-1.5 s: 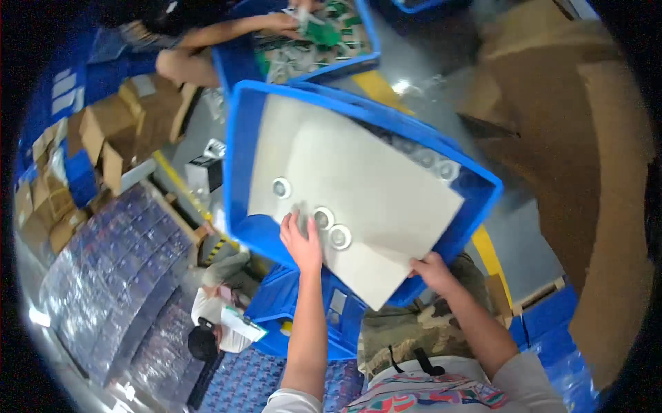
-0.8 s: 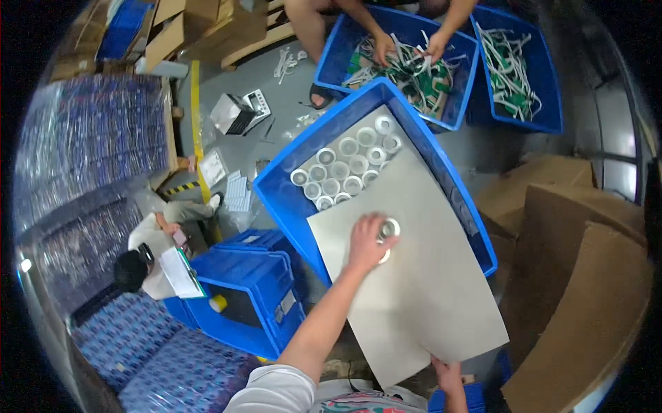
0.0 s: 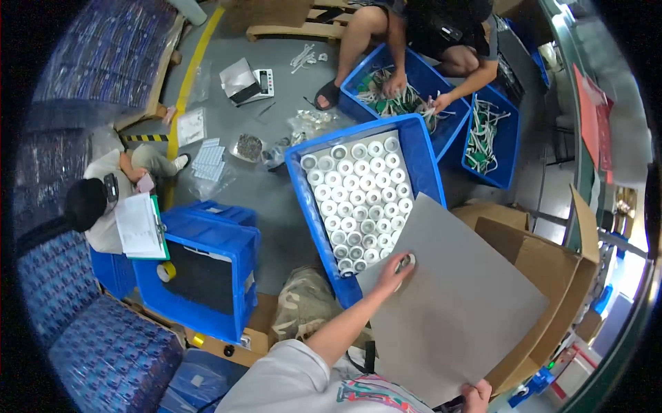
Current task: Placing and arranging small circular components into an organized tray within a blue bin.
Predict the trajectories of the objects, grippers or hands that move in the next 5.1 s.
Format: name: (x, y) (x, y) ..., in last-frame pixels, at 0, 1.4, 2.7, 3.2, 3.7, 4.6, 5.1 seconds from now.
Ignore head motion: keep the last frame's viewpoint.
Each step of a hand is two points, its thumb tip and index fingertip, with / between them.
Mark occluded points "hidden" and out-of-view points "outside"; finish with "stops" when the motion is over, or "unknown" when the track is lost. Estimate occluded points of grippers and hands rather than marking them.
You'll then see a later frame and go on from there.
grey cardboard sheet: (455, 305) (460, 328) (484, 299) (477, 270) (482, 244) (470, 244) (474, 249)
bunch of white rings: (405, 264) (391, 267) (364, 265) (329, 180) (332, 179) (307, 182) (309, 180)
left hand: (413, 267)/(410, 254) (401, 275)/(396, 259) (370, 271)/(371, 256) (337, 175)/(322, 147) (338, 174)/(339, 150) (319, 183)/(312, 173) (317, 180)/(308, 174)
right hand: (462, 390)/(459, 384) (473, 394)/(473, 389) (486, 390)/(495, 381) (494, 375)/(493, 373) (507, 357)/(511, 352) (500, 350)/(507, 344) (497, 354)/(508, 347)

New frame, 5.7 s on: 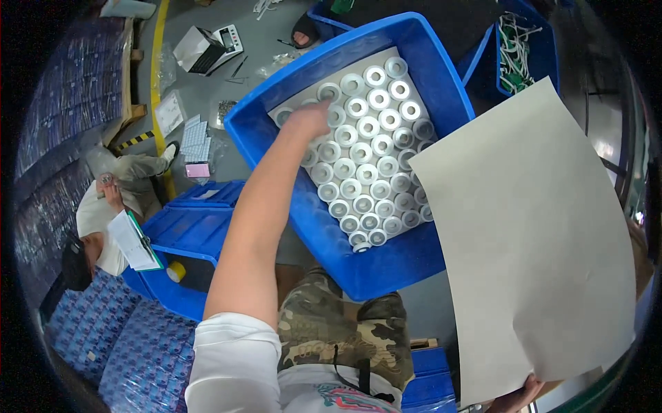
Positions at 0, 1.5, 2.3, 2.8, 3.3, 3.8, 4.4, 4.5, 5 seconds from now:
grey cardboard sheet: (530, 243) (522, 247) (236, 324) (228, 308) (203, 296) stops
bunch of white rings: (310, 132) (359, 300) (246, 333) (255, 303) (243, 318) (289, 332) (299, 327) (290, 327) (243, 333)
single white ring: hidden hidden hidden hidden (372, 251) (375, 232) (327, 322) (316, 331) (258, 327)
left hand: (321, 133)/(325, 107) (344, 280)/(363, 275) (232, 333)/(238, 319) (242, 300)/(244, 291) (230, 310)/(236, 300) (271, 323)/(282, 311) (281, 313)/(298, 302) (273, 315)/(290, 304) (221, 326)/(231, 308)
right hand: (529, 376)/(542, 360) (533, 346)/(541, 326) (347, 341)/(344, 334) (293, 339)/(298, 328) (379, 258)/(381, 246) (362, 244)/(363, 240) (339, 325)/(331, 316) (329, 338)/(322, 330) (262, 338)/(263, 321)

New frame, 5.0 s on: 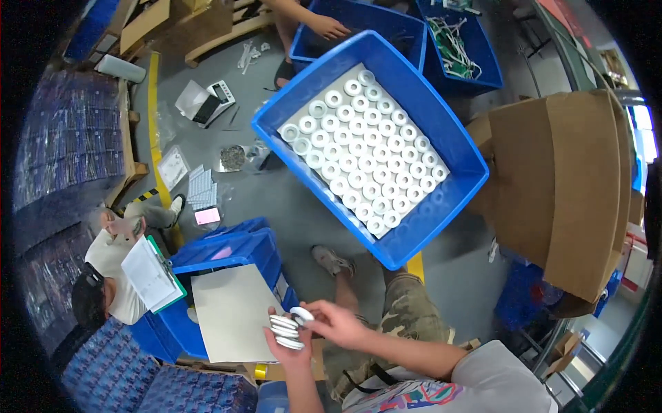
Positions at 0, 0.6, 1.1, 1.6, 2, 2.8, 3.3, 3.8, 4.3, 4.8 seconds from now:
bunch of white rings: (286, 331) (246, 338) (259, 345) (259, 343) (241, 329) hidden hidden hidden hidden hidden
left hand: (260, 327)/(269, 306) (232, 338)/(233, 327) (245, 346)/(244, 336) (244, 344)/(245, 334) (227, 327)/(229, 321) (219, 281)/(209, 277) (351, 194)/(354, 182) (343, 194)/(339, 185) (367, 184)/(366, 175) (406, 153)/(410, 141)
right hand: (309, 322)/(307, 307) (337, 161)/(331, 148) (301, 145)/(290, 129) (322, 124)/(314, 107) (345, 103)/(338, 86) (440, 196)/(437, 184) (458, 143)/(465, 137) (451, 140)/(457, 143) stops

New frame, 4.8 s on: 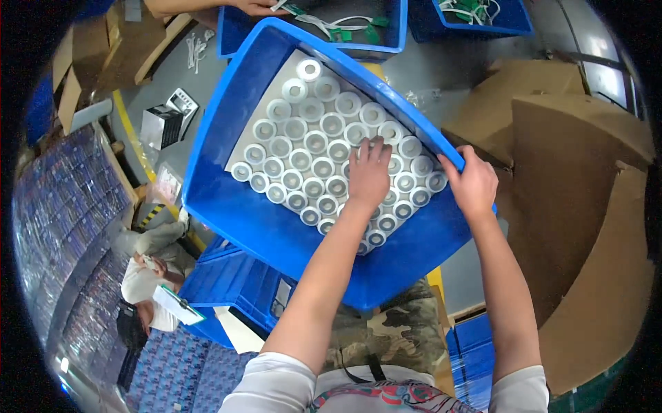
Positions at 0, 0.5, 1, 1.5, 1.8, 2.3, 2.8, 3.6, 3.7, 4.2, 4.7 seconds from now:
left hand: (383, 168)/(389, 148) (384, 133)/(385, 123) (395, 144)/(398, 135) (396, 142)/(397, 137) (395, 144)/(394, 139) (398, 142)/(398, 136) (383, 149)/(386, 144) (387, 149)/(389, 143) (388, 147)/(390, 141) (402, 147)/(408, 135) (399, 158)/(398, 155)
right hand: (444, 159)/(459, 155) (440, 159)/(455, 155) (440, 159)/(456, 155) (439, 159)/(455, 155) (439, 159)/(454, 156) (440, 159)/(454, 158) (438, 209)/(439, 186) (426, 174)/(429, 168) (429, 170)/(431, 162) (429, 194)/(429, 180) (433, 168)/(430, 160)

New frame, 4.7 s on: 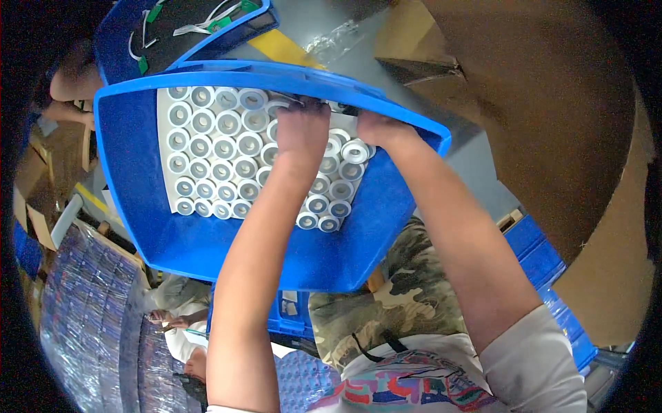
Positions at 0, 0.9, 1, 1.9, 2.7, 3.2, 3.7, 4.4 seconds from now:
left hand: (317, 116)/(317, 113) (324, 109)/(323, 107) (326, 113)/(325, 109) (329, 124)/(329, 123) (328, 121)/(329, 120) (331, 106)/(330, 97) stops
right hand: (363, 109)/(360, 100) (365, 124)/(362, 118) (367, 126)/(363, 119) (353, 103)/(346, 98) (346, 99)/(344, 91) (343, 110)/(347, 103) (355, 114)/(355, 103) (346, 110)/(341, 97)

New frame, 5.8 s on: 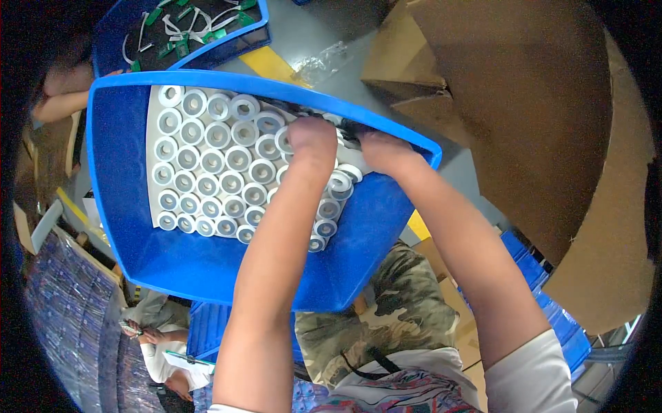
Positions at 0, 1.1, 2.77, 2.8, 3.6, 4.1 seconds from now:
right hand: (366, 138)/(360, 126) (351, 126)/(349, 123) (340, 120)/(344, 112) (340, 121)/(343, 114) (341, 120)/(342, 110) (354, 130)/(355, 125)

